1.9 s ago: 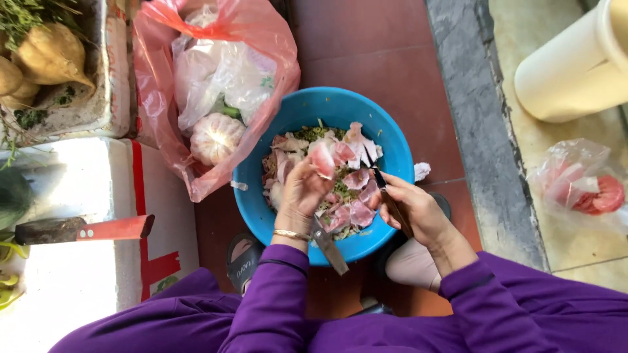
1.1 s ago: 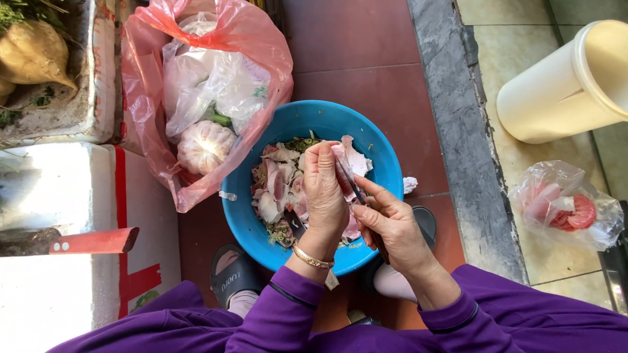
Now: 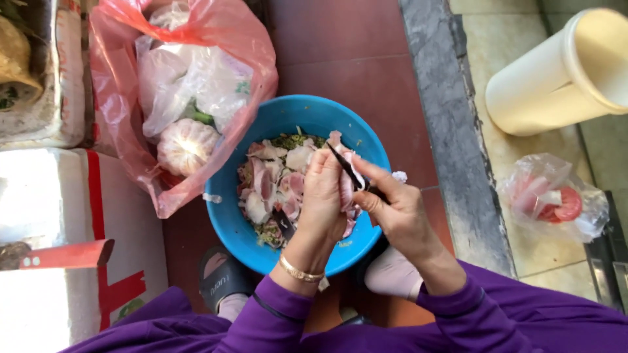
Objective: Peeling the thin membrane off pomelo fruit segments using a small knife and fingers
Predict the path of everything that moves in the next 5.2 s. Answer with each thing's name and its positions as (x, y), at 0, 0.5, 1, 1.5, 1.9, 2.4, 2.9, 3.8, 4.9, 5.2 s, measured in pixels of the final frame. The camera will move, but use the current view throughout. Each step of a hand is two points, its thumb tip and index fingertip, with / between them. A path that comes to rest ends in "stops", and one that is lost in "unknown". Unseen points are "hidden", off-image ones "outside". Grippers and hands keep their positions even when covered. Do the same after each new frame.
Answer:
pink pomelo segment: (345, 184) (346, 186) (352, 172) (335, 163) (338, 161) (340, 153) (348, 153) (317, 164) (360, 156) (356, 173)
small dark paring knife: (360, 181) (390, 173) (397, 168) hidden hidden hidden hidden hidden hidden hidden
thin strip of pomelo membrane: hidden hidden hidden hidden hidden hidden (363, 159) (341, 182) hidden hidden
left hand: (339, 148)/(340, 158) (351, 157)/(358, 157) (361, 171)/(361, 165) (317, 140)/(343, 136) (320, 142)/(343, 137) (357, 159)/(340, 133) (354, 160)/(348, 132) (296, 144)/(313, 138) (359, 160)/(351, 146) (356, 158)/(341, 152)
right hand: (358, 194)/(355, 161) (398, 170)/(381, 149) (402, 156)/(388, 147) (351, 174)/(355, 164) (349, 169)/(345, 163) (361, 172)/(358, 168) (370, 162)/(368, 144) (358, 188)/(360, 189) (385, 151)/(385, 147) (380, 156)/(378, 154)

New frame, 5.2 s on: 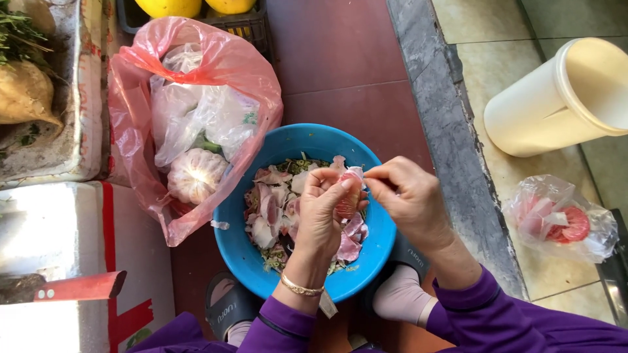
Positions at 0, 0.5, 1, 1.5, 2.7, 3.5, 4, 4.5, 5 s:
pink pomelo segment: (347, 195) (347, 187) (345, 190) (351, 190) (330, 191) (328, 194) (330, 189) (339, 193) (339, 196)
thin strip of pomelo membrane: hidden hidden hidden hidden (350, 200) (414, 151) (344, 257) stops
left hand: (347, 181)/(333, 176) (355, 184)/(347, 175) (361, 185)/(354, 175) (360, 187)/(358, 177) (315, 169)/(328, 166) (325, 170)/(337, 175) (307, 169)/(333, 159) (333, 180)/(337, 166) (337, 182)/(341, 170)
right hand: (367, 179)/(366, 177) (365, 180)/(365, 186) (369, 180)/(369, 191) (378, 188)/(372, 195) (368, 193)/(372, 201) (455, 153)/(461, 156) (347, 198)/(351, 191) (351, 197)/(349, 193) (358, 193)/(357, 189)

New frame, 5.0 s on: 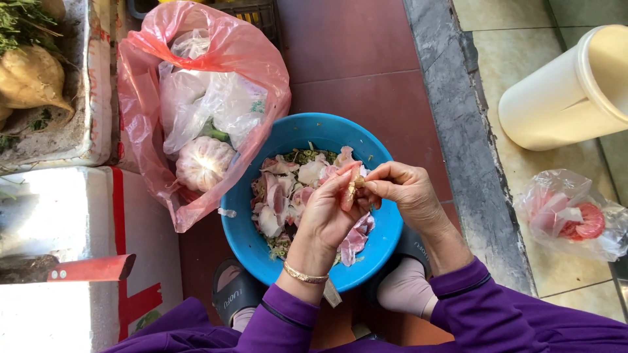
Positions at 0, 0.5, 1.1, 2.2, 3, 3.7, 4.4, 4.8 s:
left hand: (349, 173)/(354, 161) (350, 169)/(356, 156) (367, 173)/(360, 162) (353, 171)/(347, 157) (355, 173)/(355, 157) (335, 167)/(342, 150) (353, 174)/(349, 160) (348, 169)/(342, 157)
right hand: (371, 185)/(370, 181) (375, 181)/(377, 175) (383, 177)/(384, 176) (369, 177)/(370, 171) (371, 183)/(373, 179) (376, 203)/(380, 207) (381, 178)/(382, 179) (370, 190)/(370, 186)

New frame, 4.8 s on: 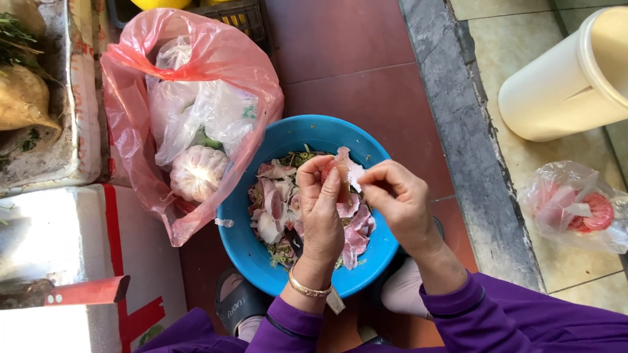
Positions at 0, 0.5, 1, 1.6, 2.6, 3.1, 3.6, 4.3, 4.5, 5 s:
pink pomelo segment: (339, 178) (338, 178) (328, 176) (330, 176) (337, 179) (338, 181) (335, 178) (332, 174) (335, 175) (321, 171)
left hand: (336, 170)/(330, 158) (335, 170)/(331, 158) (327, 173)/(325, 159) (318, 167)/(316, 153) (327, 169)/(330, 157) (325, 167)/(334, 152) (321, 165)/(328, 150) (321, 169)/(323, 153) (326, 171)/(328, 155) (306, 166)/(307, 152)
right hand: (361, 190)/(361, 186) (345, 189)/(349, 184) (363, 179)/(366, 181) (348, 186)/(350, 184) (348, 198)/(346, 199) (347, 199)/(346, 201) (345, 198)/(345, 192) (340, 200)/(344, 198) (341, 203)/(344, 200) (339, 205)/(342, 200)

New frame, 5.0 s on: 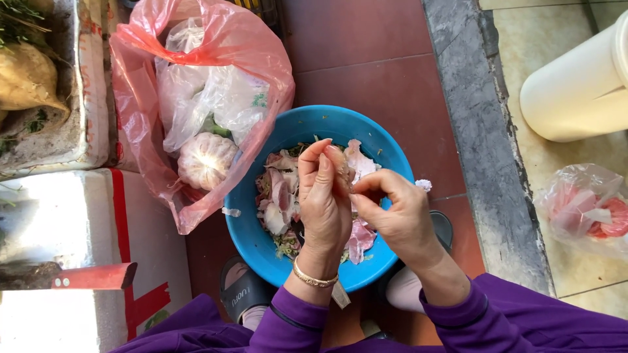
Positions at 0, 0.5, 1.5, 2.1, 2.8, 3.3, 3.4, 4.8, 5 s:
pink pomelo segment: (337, 165) (323, 174) (324, 185) (321, 181) (316, 180) (342, 198) (341, 199) (365, 218) (365, 219)
small dark paring knife: hidden hidden hidden hidden (408, 230) (382, 237) (383, 238) (403, 252) (399, 250)
left hand: (321, 159)/(323, 144) (303, 156)/(321, 142) (306, 165)/(320, 149) (297, 160)/(319, 148) (286, 155)/(310, 152) (318, 175)/(338, 169) (318, 176)/(338, 170) (342, 194)/(370, 187) (343, 197)/(371, 190)
right hand: (353, 200)/(357, 195) (372, 231)/(374, 231) (341, 241)/(341, 236) (342, 246)/(343, 238) (412, 246)/(408, 218) (388, 264)/(384, 214) (388, 264)/(384, 215) (407, 274)/(412, 214) (394, 276)/(401, 214)

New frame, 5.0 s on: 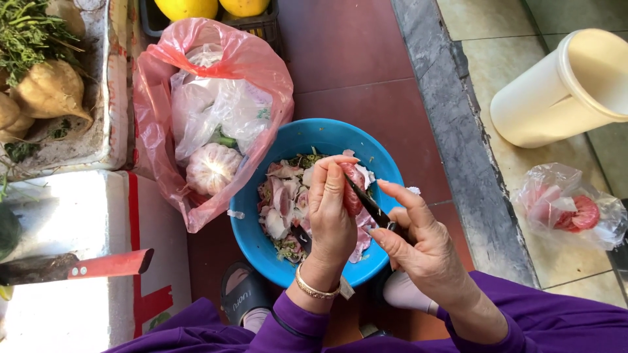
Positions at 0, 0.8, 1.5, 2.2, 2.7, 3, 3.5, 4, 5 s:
pink pomelo segment: (351, 188) (364, 196) (341, 189) (348, 193) (356, 196) (362, 199) (350, 192) (357, 197) (337, 186)
small dark paring knife: (381, 217) (388, 203) (414, 216) (368, 206) (373, 203) (380, 200) (421, 244) (377, 207) (360, 213)
left hand: (333, 170)/(355, 165) (353, 175)/(370, 176) (324, 164)/(343, 162) (335, 171)/(350, 171) (344, 175)/(360, 175) (352, 173)/(363, 174) (338, 168)/(351, 170) (346, 172)/(359, 173) (316, 160)/(329, 160)
right hand: (378, 239)/(380, 186) (390, 218)/(381, 188) (410, 214)/(403, 176) (372, 232)/(362, 188) (371, 223)/(366, 191) (380, 222)/(378, 190) (409, 216)/(403, 169) (376, 228)/(368, 187) (363, 218)/(355, 178)

